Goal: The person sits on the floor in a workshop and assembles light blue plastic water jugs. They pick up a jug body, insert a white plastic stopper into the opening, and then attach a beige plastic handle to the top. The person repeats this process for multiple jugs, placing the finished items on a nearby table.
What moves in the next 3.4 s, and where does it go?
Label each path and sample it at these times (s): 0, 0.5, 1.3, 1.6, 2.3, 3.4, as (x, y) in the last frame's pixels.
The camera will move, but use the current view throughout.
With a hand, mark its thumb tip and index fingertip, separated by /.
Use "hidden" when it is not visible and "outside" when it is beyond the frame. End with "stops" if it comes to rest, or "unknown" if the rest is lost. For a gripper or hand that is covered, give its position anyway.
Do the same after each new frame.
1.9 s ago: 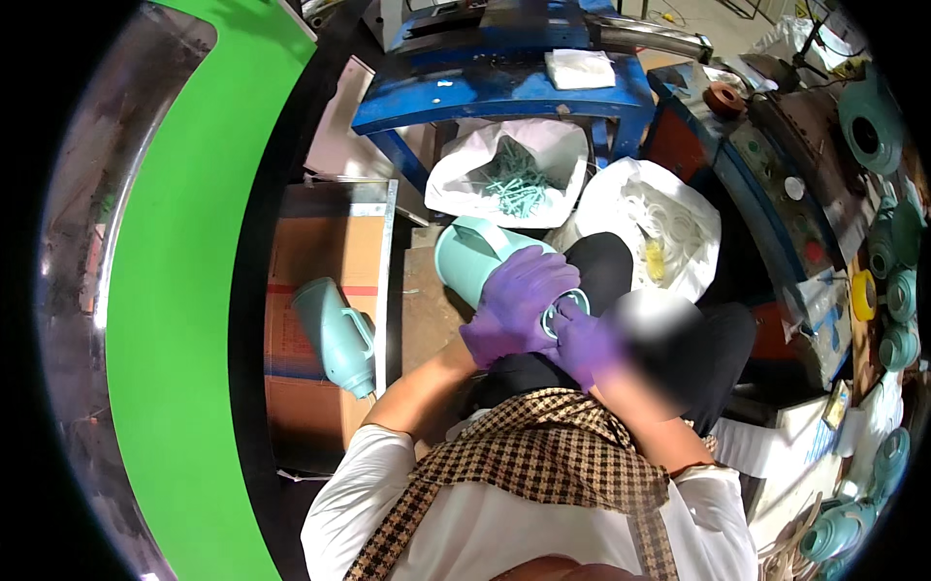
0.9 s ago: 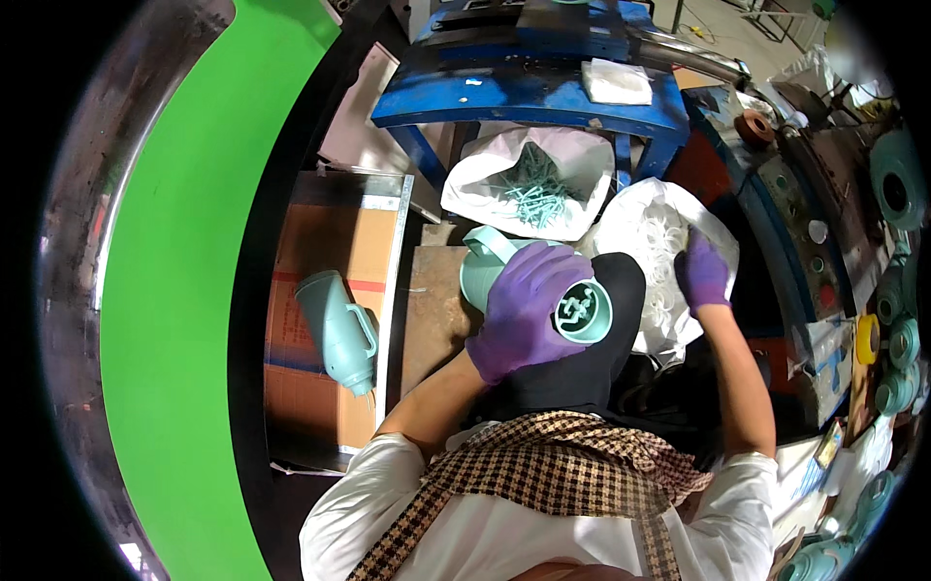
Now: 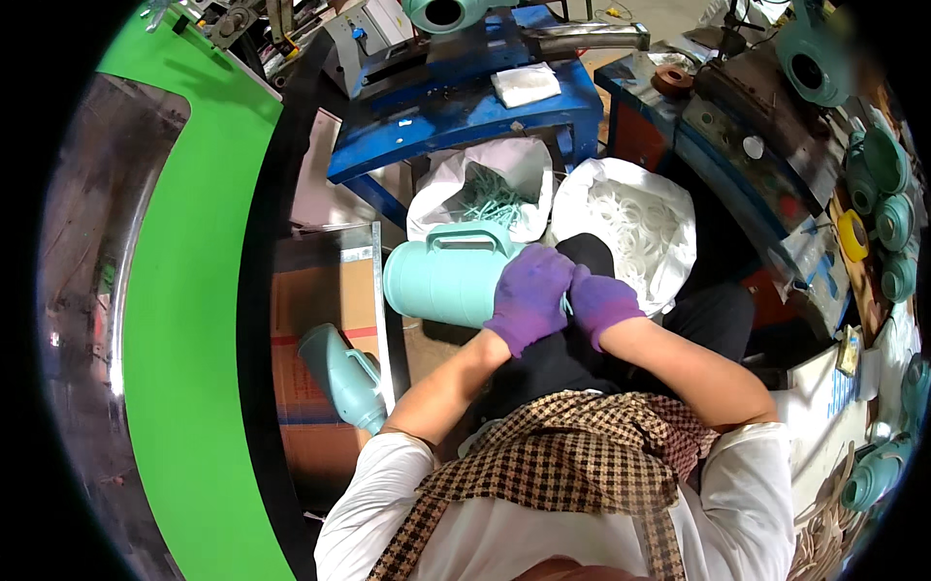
light blue plastic jug: (465, 280) (505, 192) (484, 292) (485, 299) (472, 292) (568, 274)
white plastic ring stopper: hidden hidden (572, 295) (594, 311) (536, 321) hidden
yellow-handled trimming knife: (641, 233) (674, 208) (632, 229) stops
left hand: (571, 296)/(574, 275) (537, 224)/(523, 177) (523, 310)/(498, 269) (532, 324)/(511, 268) (545, 324)/(544, 276) (555, 401)/(592, 412)
right hand: (579, 302)/(585, 285) (669, 244)/(659, 222) (596, 296)/(583, 278) (594, 326)/(595, 315) (545, 326)/(530, 317) (819, 413)/(825, 411)

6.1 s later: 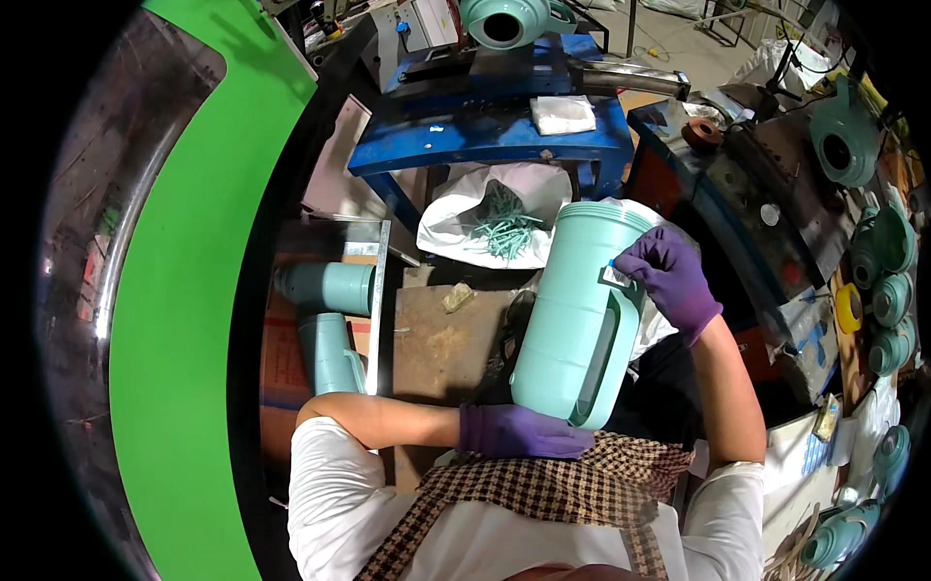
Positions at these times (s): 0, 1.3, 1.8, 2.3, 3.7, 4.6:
light blue plastic jug: (585, 317) (359, 161) outside (519, 4) stops
light blue plastic jug: (506, 22) (549, 120) (593, 381) (602, 438) (854, 137) (842, 141)
light blue plastic jug: (844, 138) (844, 138) (844, 138) (844, 138) (659, 412) (666, 361)
left hand: (558, 422)/(584, 429) (343, 261)/(306, 216) (516, 51)/(532, 0) (630, 401)/(701, 327) (842, 163)/(827, 116) (730, 245)/(728, 230)
right hand: (621, 262)/(630, 268) (606, 238)/(625, 216) (662, 391)/(686, 384) (668, 373)/(703, 294) (704, 476)/(707, 466) (770, 560)/(783, 557)

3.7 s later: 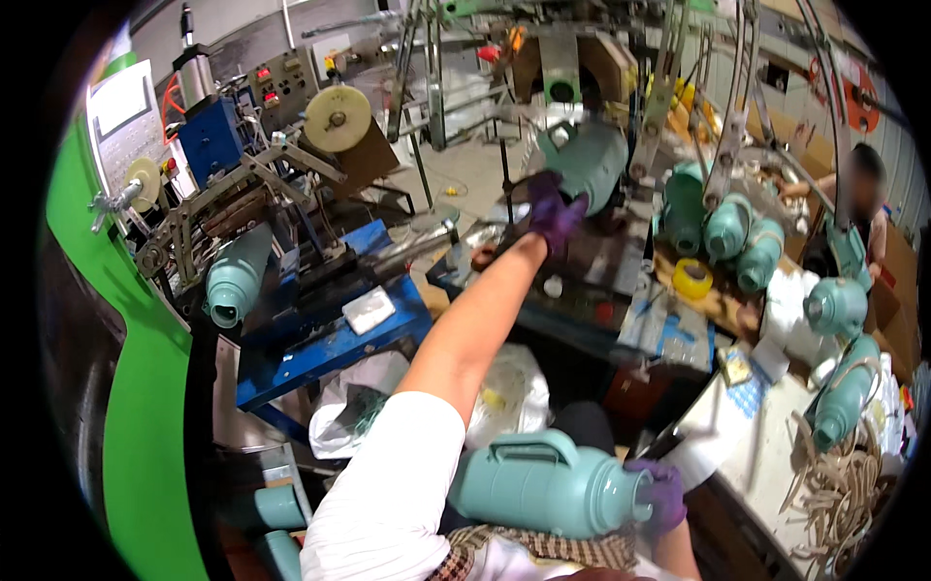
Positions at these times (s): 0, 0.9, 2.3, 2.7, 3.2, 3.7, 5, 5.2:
light blue plastic jug: (550, 485) (508, 461) (489, 466) (478, 468) (451, 482) (453, 476) (853, 378) hidden
beige plastic handle: hidden hidden hidden hidden (399, 358) (436, 333) hidden hidden
left hand: (589, 195)/(559, 169) (443, 366)/(462, 348) (427, 361)/(438, 357) (463, 386)/(472, 375) (429, 393)/(449, 378) (419, 381)/(453, 355) (425, 474)/(436, 474) (347, 548)/(354, 542)
right hand: (630, 499)/(627, 491) (788, 481)/(799, 467) (862, 448)/(865, 444) (833, 387)/(830, 383) (487, 406)/(484, 407) (535, 373)/(511, 344) (828, 341)/(837, 330) (709, 365)/(711, 348)

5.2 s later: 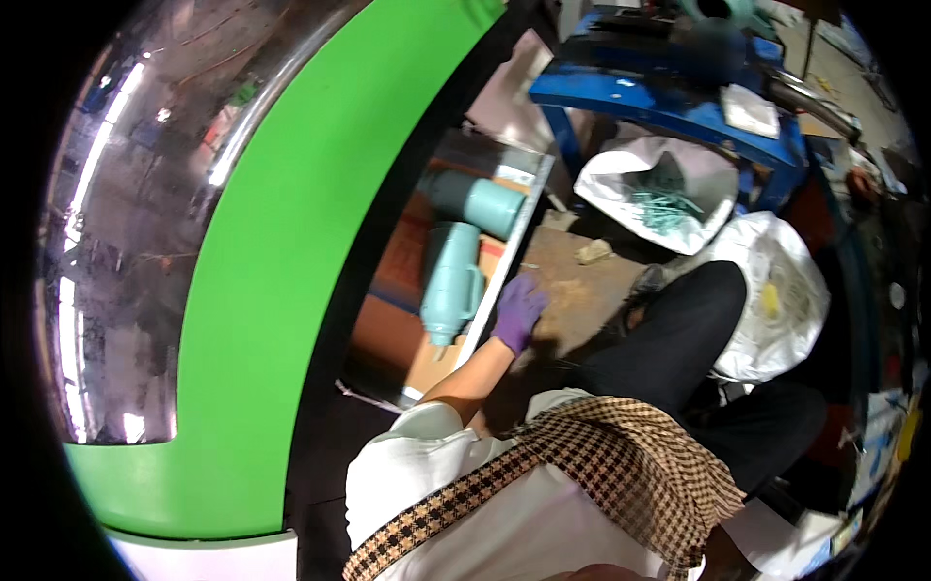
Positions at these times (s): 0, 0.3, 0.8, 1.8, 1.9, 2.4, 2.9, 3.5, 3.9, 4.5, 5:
light blue plastic jug: (451, 282) (453, 281) (435, 287) (722, 261) (743, 240) (759, 155) (713, 209) (726, 222) (755, 231) (778, 242) (825, 342)
white plastic ring stopper: hidden hidden hidden hidden hidden hidden (765, 288) (682, 341) (687, 348) (689, 347) hidden
left hand: (529, 291)/(539, 291) (425, 335)/(449, 332) (412, 302)/(401, 289) (693, 350)/(710, 322) (696, 324)/(712, 298) (665, 270)/(660, 210) (667, 314)/(674, 262) (693, 335)/(720, 306) (696, 336)/(726, 312) (697, 339)/(728, 314) (672, 372)/(692, 361)
right hand: (854, 506)/(866, 499) (780, 414)/(784, 403) (736, 383)/(736, 384) (651, 374)/(665, 349) (657, 364)/(675, 331) (748, 296)/(756, 296) (753, 302)/(759, 306) (686, 350)/(682, 337) (690, 355)/(690, 342) (692, 354)/(690, 341) (802, 485)/(815, 473)

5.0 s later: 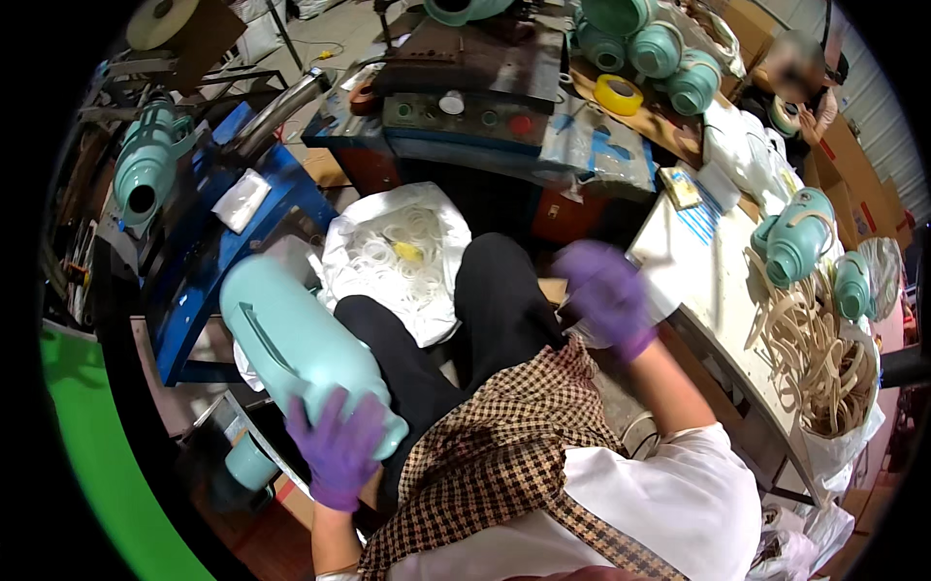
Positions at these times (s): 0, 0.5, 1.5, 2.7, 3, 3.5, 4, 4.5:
light blue plastic jug: (148, 163) (148, 163) (148, 163) (148, 163) (148, 163) (148, 163) (163, 231) (411, 402)
light blue plastic jug: (308, 353) (373, 328) (367, 332) (334, 350) (320, 361) (268, 422) (159, 404) (145, 154)
left hand: (387, 426)/(377, 409) (425, 435)/(467, 427) (435, 444)/(458, 434) (446, 433)/(478, 423) (434, 424)/(462, 414) (345, 498)/(299, 477) (220, 486)/(197, 479) (173, 174)/(166, 146)
right hand: (578, 291)/(570, 273) (670, 252)/(683, 236) (672, 260)/(677, 246) (370, 256)/(376, 255) (350, 266)/(349, 234) (286, 292)/(282, 261) (262, 260)/(246, 243) (513, 359)/(532, 322)

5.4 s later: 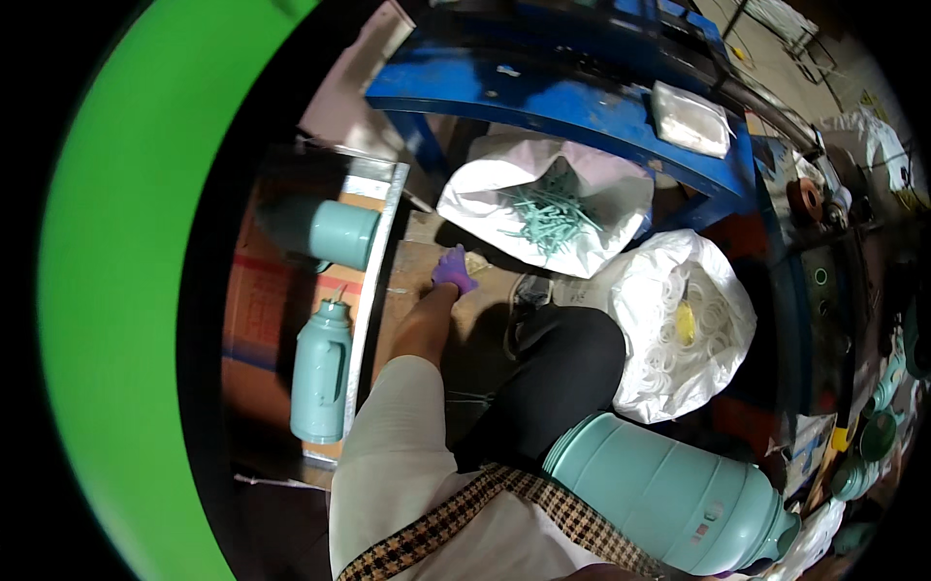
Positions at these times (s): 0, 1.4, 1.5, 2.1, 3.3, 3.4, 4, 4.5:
light blue plastic jug: (669, 497) (595, 423) (605, 418) hidden hidden hidden hidden hidden
light blue plastic jug: hidden hidden hidden (720, 522) (708, 553) (722, 537) (746, 493) (665, 453)
left hand: (478, 282)/(463, 249) (434, 455)/(468, 376) (442, 454)/(478, 374) (900, 377)/(896, 336) unknown

